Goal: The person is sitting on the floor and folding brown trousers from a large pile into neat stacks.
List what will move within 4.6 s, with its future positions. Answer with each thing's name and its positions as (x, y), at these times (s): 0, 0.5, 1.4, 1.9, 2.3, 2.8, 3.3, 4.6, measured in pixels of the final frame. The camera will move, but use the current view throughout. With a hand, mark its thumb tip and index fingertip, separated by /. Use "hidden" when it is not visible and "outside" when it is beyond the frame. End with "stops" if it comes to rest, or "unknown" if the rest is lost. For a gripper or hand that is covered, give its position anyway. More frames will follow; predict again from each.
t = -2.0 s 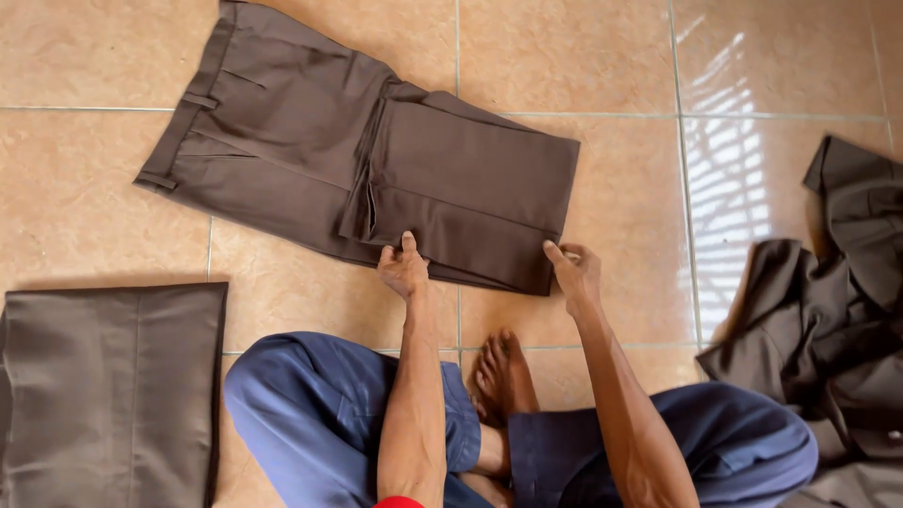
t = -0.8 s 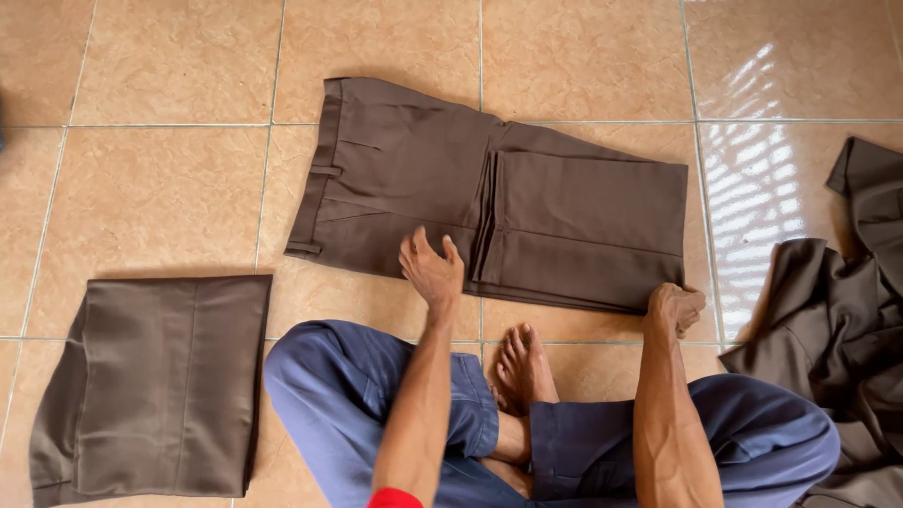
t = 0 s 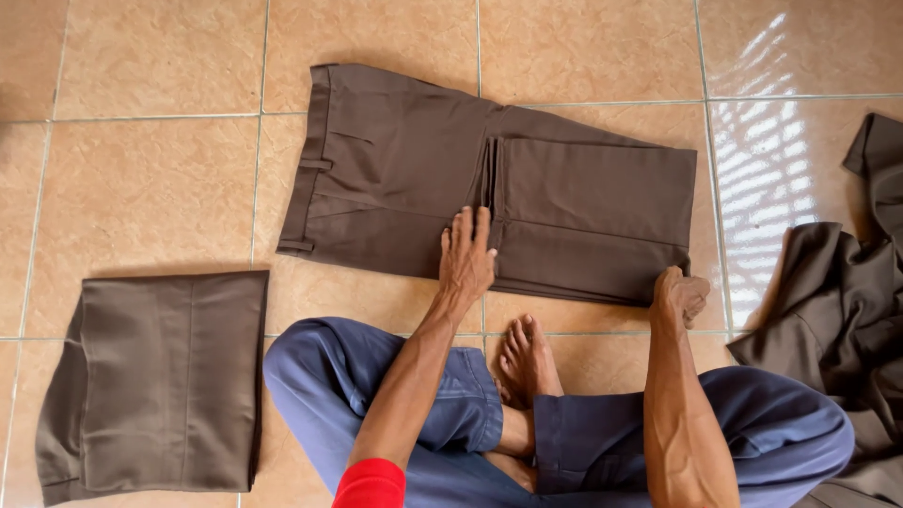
brown trousers: (487, 190) (486, 192) (487, 198) (489, 191) (423, 178) (429, 181) (446, 193) (460, 204)
left hand: (494, 248)/(482, 209) (483, 265)/(475, 267) (525, 292)/(501, 244) (502, 277)/(490, 240) (511, 257)/(503, 261) (495, 255)/(495, 266) (451, 255)/(448, 261) (417, 272)/(399, 276)
right hand: (675, 291)/(672, 299) (666, 270)/(686, 282) (670, 252)/(693, 269) (704, 203)/(694, 195) (373, 164)/(407, 120) (497, 220)/(518, 214) (539, 239)/(548, 235) (550, 287)/(549, 246)

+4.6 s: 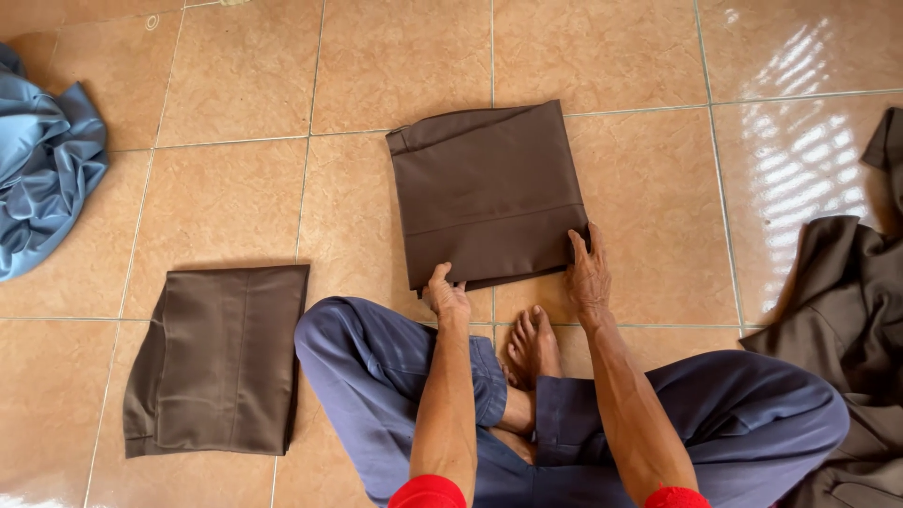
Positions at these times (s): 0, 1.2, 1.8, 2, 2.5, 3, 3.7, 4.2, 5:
brown trousers: (488, 198) (493, 202) (514, 201) (514, 201) (514, 201) (514, 201) (514, 201) (521, 199) (476, 208)
left hand: (448, 258)/(433, 264) (442, 272)/(419, 277) (489, 241)/(468, 213) (501, 238)/(482, 213) (502, 235)/(481, 210) (504, 234)/(482, 205) (500, 237)/(475, 213) (458, 248)/(423, 248) (335, 262)/(344, 256)
right hand: (574, 272)/(571, 231) (592, 266)/(583, 236) (589, 264)/(599, 230) (552, 231)/(570, 204) (555, 160)/(581, 137) (585, 125)/(613, 105) (588, 206)/(611, 184) (602, 245)/(617, 249) (583, 129)/(572, 132)

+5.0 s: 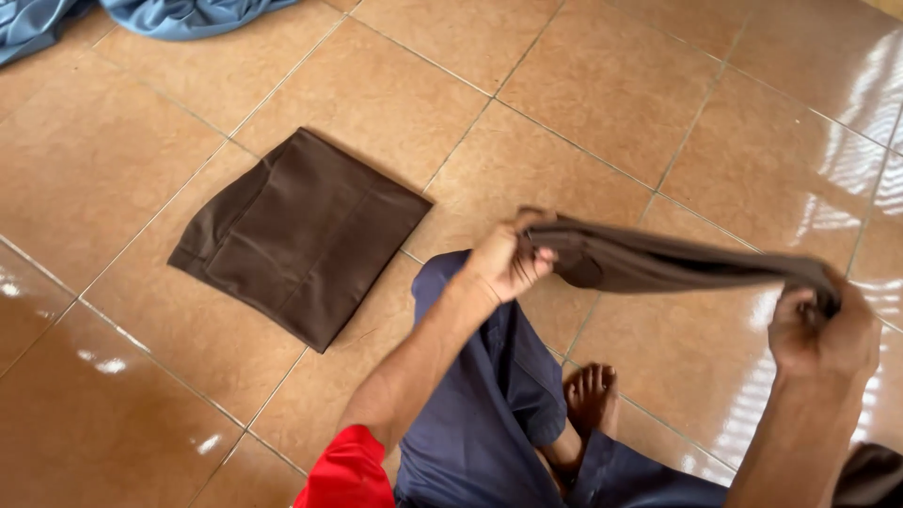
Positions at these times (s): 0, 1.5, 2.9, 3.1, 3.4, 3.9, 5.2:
brown trousers: (670, 262) (300, 208) hidden hidden hidden hidden (365, 195)
brown trousers with red label: hidden hidden outside outside outside outside (662, 310)
left hand: (541, 218)/(548, 219) (291, 289)/(293, 291) unknown
right hand: (837, 274)/(828, 269) (616, 355)/(612, 354) (649, 377)/(647, 371) outside outside outside (753, 422)/(691, 436)

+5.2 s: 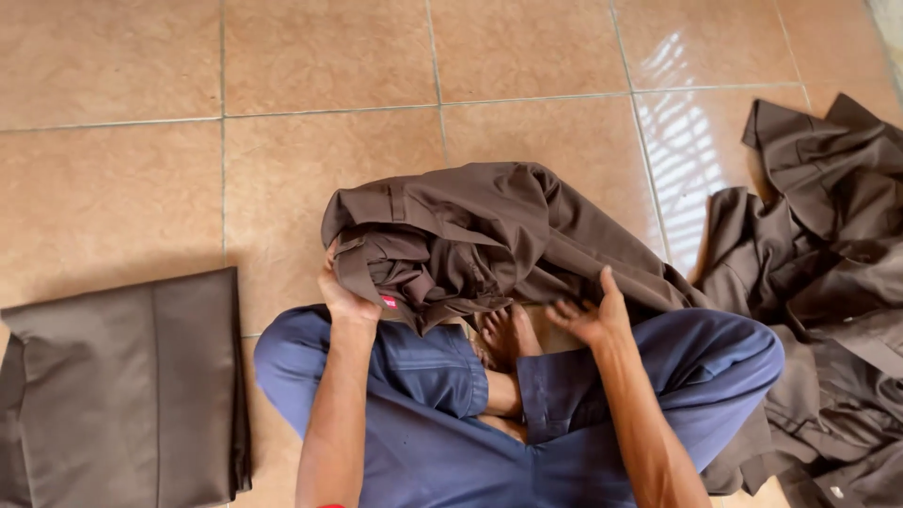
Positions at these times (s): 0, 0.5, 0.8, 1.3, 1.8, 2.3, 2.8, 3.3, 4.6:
brown trousers with red label: (487, 243) (524, 172) (473, 168) (488, 171) (481, 175) (495, 169) (522, 176) (517, 174) (503, 176)
left hand: (334, 241)/(350, 233) (357, 241)/(367, 239) (378, 250)/(378, 251) (380, 253)/(337, 222) (399, 245)/(387, 240) (363, 253)/(351, 231) (453, 261)/(436, 228) (382, 239)/(408, 231) (412, 258)/(417, 241)
right hand: (611, 262)/(588, 299) (708, 78)/(674, 55) (565, 191)/(558, 196) (492, 277)/(498, 259) (459, 252)/(473, 202) (570, 254)/(573, 224) (572, 245)/(579, 235) (575, 265)/(573, 241) (460, 288)/(460, 279)

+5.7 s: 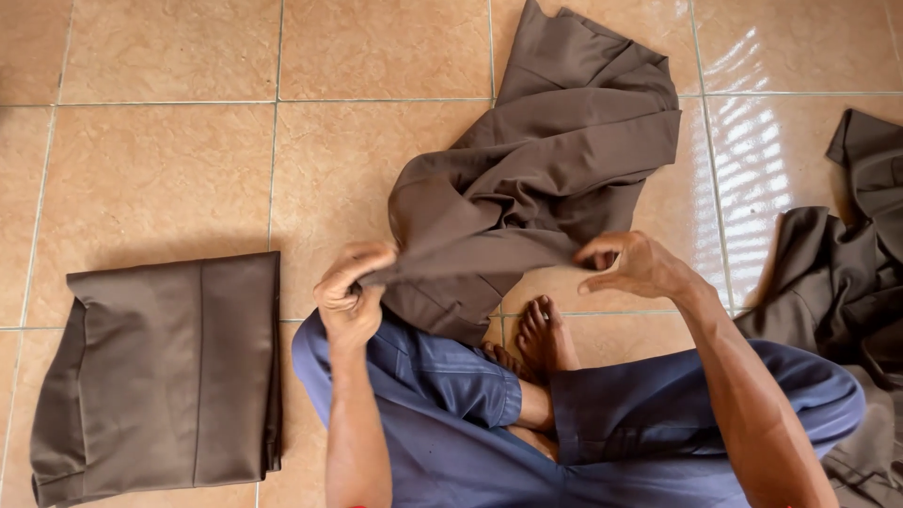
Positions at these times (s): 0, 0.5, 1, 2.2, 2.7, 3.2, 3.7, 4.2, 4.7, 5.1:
brown trousers with red label: (536, 176) (533, 187) (529, 190) (507, 177) (548, 223) (592, 127) (513, 193) (509, 172) (492, 173) (458, 174)
left hand: (389, 262)/(393, 257) (410, 386)/(426, 374) (377, 362)/(396, 345) (306, 232)/(300, 233) (286, 162)/(257, 147) (305, 22)/outside (286, 223)/(292, 229) (510, 286)/(529, 244) (428, 201)/(447, 183) (399, 200)/(411, 175)
right hand: (589, 293)/(584, 267) (574, 232)/(565, 222) (554, 196)/(539, 190) (570, 229)/(576, 217) (794, 218)/(786, 190) (859, 85)/(878, 80) (549, 288)/(552, 272) (556, 266)/(551, 254) (586, 253)/(591, 239) (574, 276)/(582, 249)

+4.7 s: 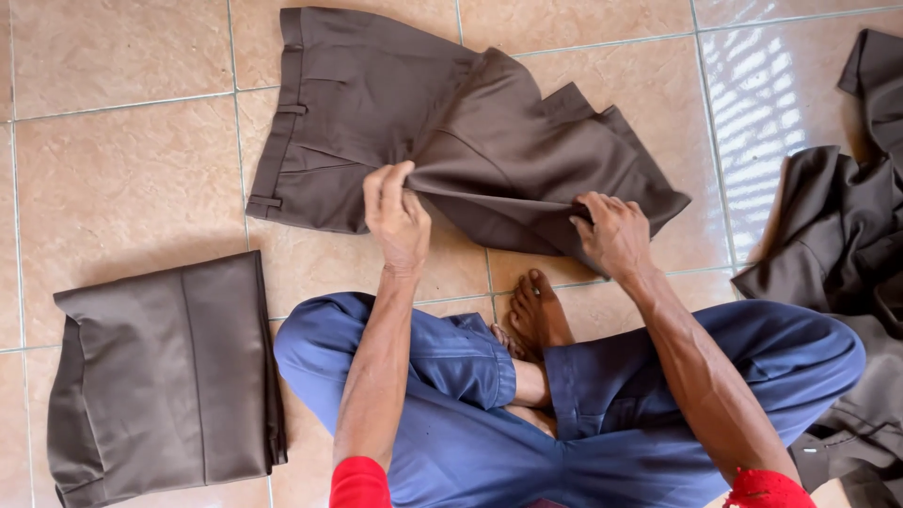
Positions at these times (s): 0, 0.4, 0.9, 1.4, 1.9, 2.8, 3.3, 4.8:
brown trousers with red label: (466, 148) (427, 153) (433, 145) (467, 148) (451, 159) (444, 155) (451, 156) (438, 166)
left hand: (399, 184)/(415, 163) (369, 185)/(376, 158) (369, 204)/(363, 167) (332, 186)/(326, 161) (327, 187)/(318, 161) (297, 188)/(283, 148) (275, 153)/(273, 124) (502, 222)/(504, 166)
right hand: (574, 223)/(578, 208) (563, 248)/(570, 219) (823, 55)/(818, 3) (646, 184)/(645, 180) (541, 255)/(548, 236) (796, 187)/(796, 171) (661, 214)/(664, 203) (633, 206)/(639, 200)

